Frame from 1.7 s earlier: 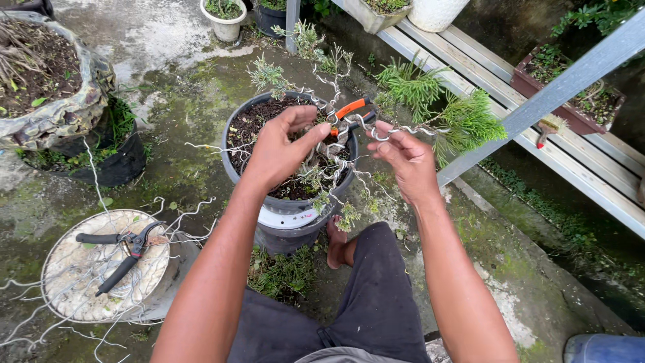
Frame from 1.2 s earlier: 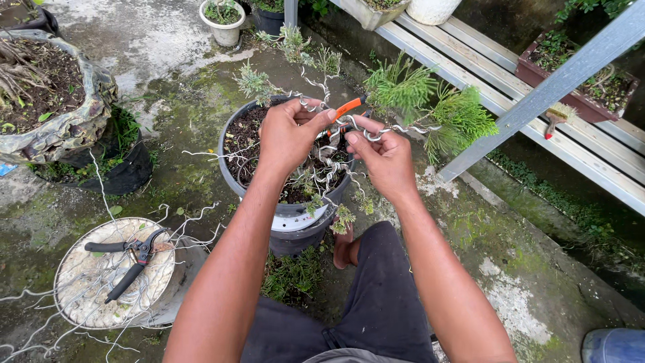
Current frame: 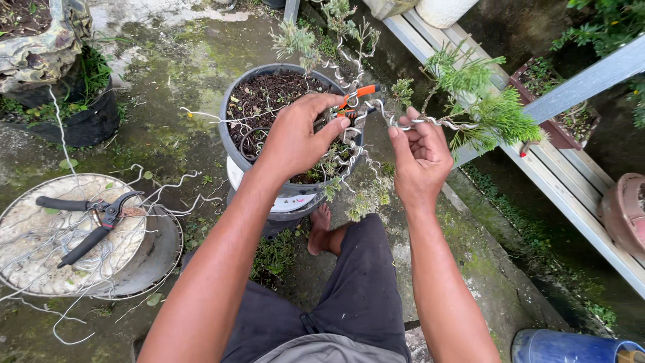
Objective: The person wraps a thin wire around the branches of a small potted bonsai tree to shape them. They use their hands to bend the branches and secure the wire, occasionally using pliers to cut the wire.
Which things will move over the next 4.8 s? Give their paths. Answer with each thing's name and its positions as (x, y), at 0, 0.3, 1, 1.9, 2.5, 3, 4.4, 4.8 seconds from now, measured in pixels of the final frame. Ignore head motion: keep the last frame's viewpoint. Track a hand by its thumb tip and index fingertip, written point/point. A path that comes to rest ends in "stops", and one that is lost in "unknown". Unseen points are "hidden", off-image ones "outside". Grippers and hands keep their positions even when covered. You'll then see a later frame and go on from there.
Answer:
wired bonsai tree in gray pot: (300, 126) (293, 124) (298, 126) (309, 130) (312, 124) (347, 125) (323, 120) (324, 125)
left hand: (342, 120)/(344, 99) (343, 133)/(347, 100) (341, 133)/(345, 101) (286, 191)/(285, 177) (336, 188)/(329, 180) (371, 124)/(351, 108) (389, 74)/(370, 105) (400, 83)/(376, 104)
right hand: (396, 129)/(409, 112) (391, 125)/(406, 111) (395, 129)/(404, 110) (386, 227)/(382, 226) (364, 250)/(363, 247) (453, 139)/(460, 132) (403, 90)/(417, 99) (407, 99)/(423, 90)

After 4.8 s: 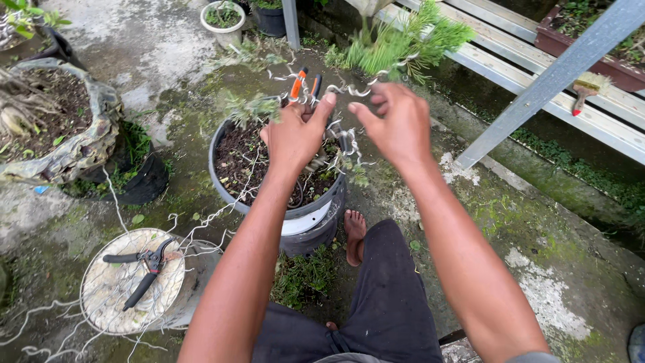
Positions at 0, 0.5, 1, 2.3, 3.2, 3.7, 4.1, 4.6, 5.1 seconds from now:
thin wavy silver wire: (234, 205) (234, 205) (234, 205) (234, 205) (205, 169) (202, 134) (217, 164) (204, 168) (174, 156)
left hand: (333, 101)/(324, 124) (300, 227)/(290, 208) (312, 210)/(314, 197) (244, 275)/(234, 261) (189, 170)/(196, 177) (158, 143)/(168, 157) (171, 145)/(157, 138) (164, 164)/(165, 165) (109, 149)/(111, 146)
right hand: (354, 110)/(370, 96) (340, 204)/(341, 196) (333, 172)/(340, 169) (338, 180)/(343, 184) (371, 247)/(372, 245) (370, 246)/(370, 245) (369, 248)/(369, 247) stops

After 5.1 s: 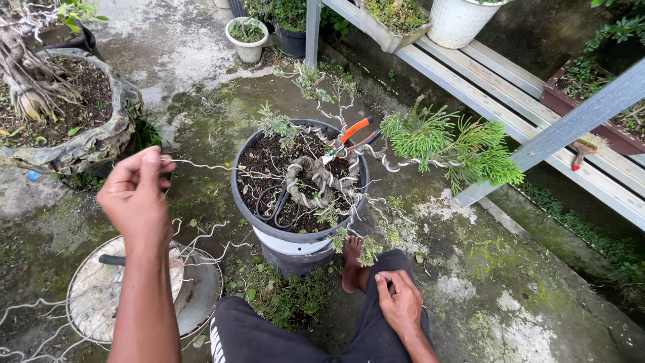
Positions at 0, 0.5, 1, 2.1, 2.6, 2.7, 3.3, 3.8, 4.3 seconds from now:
thin wavy silver wire: (217, 166) (224, 263) (305, 322) (329, 329) (337, 328) (338, 328) (282, 307) (237, 209) (253, 204)
short silver wire piece: hidden hidden hidden hidden hidden hidden hidden (272, 335) (269, 313)
left hand: (155, 152)/(157, 149) (144, 243)/(146, 244) (288, 313)/(289, 302) (190, 308)/(184, 269) (185, 304)/(189, 280) (187, 302)/(195, 288) (202, 298)/(204, 294) (235, 340)/(239, 330) (237, 296)/(237, 286)
right hand: (380, 277)/(378, 279) (336, 320)/(332, 307) (320, 332)/(308, 323) (338, 344)/(327, 335) (347, 344)/(336, 335) (347, 345)/(336, 335) (294, 310)/(277, 304) (260, 217)/(241, 199) (291, 312)/(280, 309)

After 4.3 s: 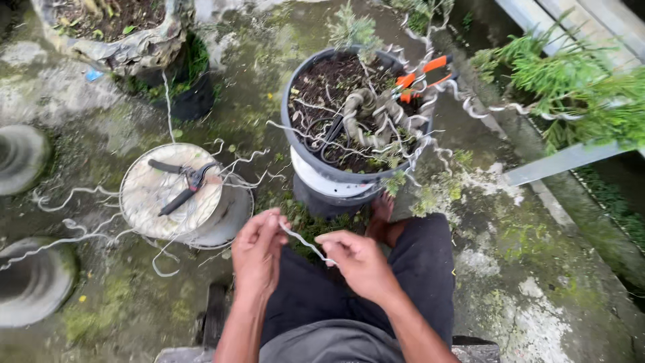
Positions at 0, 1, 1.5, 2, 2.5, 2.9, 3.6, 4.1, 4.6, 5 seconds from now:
wired bonsai tree in gray pot: (363, 113) (363, 113) (363, 113) (363, 113) (363, 113) (363, 113) (363, 113) (363, 114) (355, 118) (345, 111)
short silver wire piece: (304, 242) (311, 242) (325, 259) (328, 263) (324, 257) (328, 258) (388, 254) (420, 260) (434, 258) (421, 250)
left hand: (276, 219)/(277, 210) (294, 209)/(304, 203) (304, 214)/(318, 216) (294, 199)/(308, 201) (289, 195)/(300, 196) (298, 196)/(312, 197) (327, 209)/(334, 201) (358, 173)/(358, 184) (307, 161)/(309, 160) (281, 121)/(278, 118)
right hand: (326, 246)/(316, 241) (332, 271)/(319, 273) (331, 266)/(326, 277) (334, 281)/(323, 283) (335, 282)/(322, 278) (342, 288)/(326, 279) (398, 288)/(387, 280) (427, 290)/(417, 287) (441, 287)/(429, 281) (432, 281)/(420, 274)

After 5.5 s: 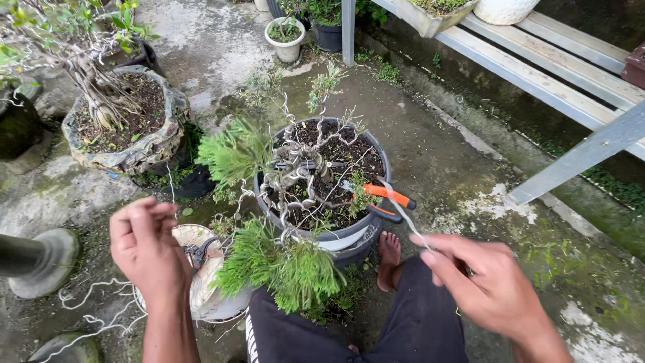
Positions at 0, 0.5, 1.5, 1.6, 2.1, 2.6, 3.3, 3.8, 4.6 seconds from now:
wired bonsai tree in gray pot: (314, 179) (321, 175) (322, 172) (322, 172) (320, 173) (321, 172) (327, 170) (321, 164) (323, 169)
short silver wire piece: (405, 217) (337, 204) (332, 208) (329, 207) (327, 204) (332, 205) (333, 200) (313, 201) (320, 197)
left hand: (141, 205)/(148, 204) (260, 187)/(273, 184) (286, 195)/(300, 193) (289, 197)/(304, 191) (292, 201)/(304, 195) (292, 200)/(306, 196) (299, 200)/(308, 189) (313, 213)/(309, 198) (309, 216)/(307, 184)
right hand: (429, 260)/(414, 238) (348, 241)/(346, 249) (364, 230)/(391, 242) (365, 225)/(385, 241) (364, 214)/(374, 219) (361, 220)/(363, 223) (373, 212)/(391, 226) (382, 202)/(377, 217) (366, 201)/(376, 215)

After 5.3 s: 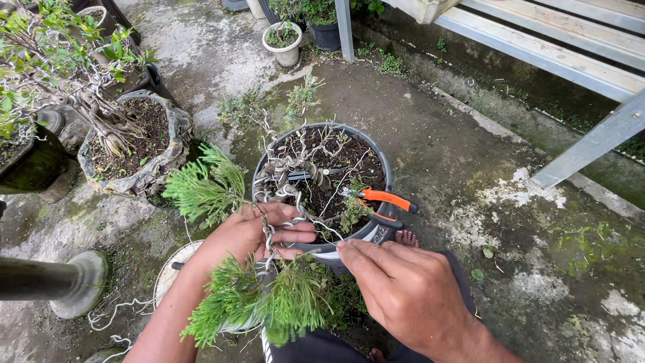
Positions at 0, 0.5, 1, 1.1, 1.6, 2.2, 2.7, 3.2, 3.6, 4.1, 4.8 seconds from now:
short silver wire piece: (319, 223) (314, 221) (313, 221) (313, 221) (312, 221) (311, 221) (314, 222) (322, 226) (320, 224) (324, 221) (291, 219)
left hand: (290, 211)/(302, 217) (279, 205)/(294, 213) (278, 209)/(290, 205) (280, 211)/(289, 205) (276, 207)/(287, 206) (251, 205)/(292, 199) (276, 223)/(290, 211) (290, 232)/(292, 210) (306, 241)/(290, 232) (312, 222)/(298, 225) (308, 227)/(301, 229)
right hand: (358, 260)/(342, 246) (353, 254)/(344, 245) (351, 247)/(346, 246) (349, 250)/(344, 249) (349, 244)/(342, 240) (348, 245)/(341, 236) (352, 247)/(347, 241) (351, 249)/(349, 241) (350, 251)/(351, 245) (357, 246)/(354, 236) (287, 206)/(311, 210)

